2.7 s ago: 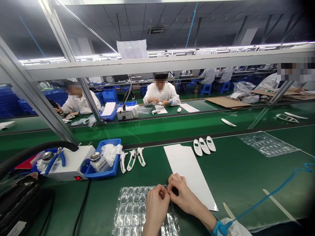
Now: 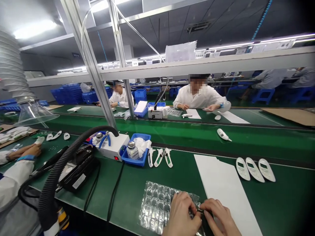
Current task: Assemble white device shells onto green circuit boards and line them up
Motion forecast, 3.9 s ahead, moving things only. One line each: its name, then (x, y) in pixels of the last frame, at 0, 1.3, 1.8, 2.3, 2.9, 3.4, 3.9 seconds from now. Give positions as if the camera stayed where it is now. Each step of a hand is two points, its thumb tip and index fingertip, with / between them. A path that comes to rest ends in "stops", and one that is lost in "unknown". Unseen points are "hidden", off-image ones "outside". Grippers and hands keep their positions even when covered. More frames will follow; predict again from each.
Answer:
left hand: (195, 215)/(194, 216) (189, 206)/(189, 211) (189, 208)/(190, 212) (197, 201)/(199, 207) (191, 200)/(193, 205) (188, 203)/(190, 210) (179, 215)/(187, 207)
right hand: (203, 210)/(201, 208) (203, 197)/(201, 203) (202, 197)/(201, 203) (201, 198)/(201, 203) (201, 197)/(201, 203) (202, 201)/(199, 207) (201, 203)/(198, 208)

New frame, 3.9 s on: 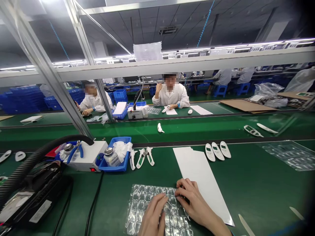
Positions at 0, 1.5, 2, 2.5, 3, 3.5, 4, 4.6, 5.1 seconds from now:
clear plastic sheet of display windows: (157, 212) (154, 210) (145, 198) (151, 209) (153, 216) (154, 214) (155, 211) (156, 209) (156, 216)
left hand: (162, 211)/(169, 200) (147, 200)/(152, 199) unknown
right hand: (180, 193)/(178, 198) (167, 188)/(168, 194) (158, 193)/(158, 198) (158, 186)/(158, 190) (158, 180)/(163, 186) (167, 182)/(169, 184) (179, 192)/(176, 197) (187, 204)/(174, 202) (182, 202)/(160, 196)

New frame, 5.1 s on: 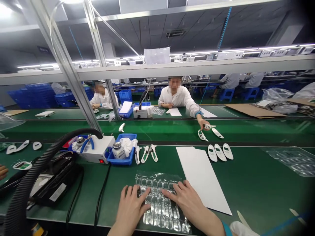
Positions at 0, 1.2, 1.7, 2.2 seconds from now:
clear plastic sheet of display windows: (159, 203) (159, 186) stops
right hand: (183, 195)/(162, 188) (187, 190)/(177, 183) (193, 187)/(192, 173) (204, 174)/(203, 166)

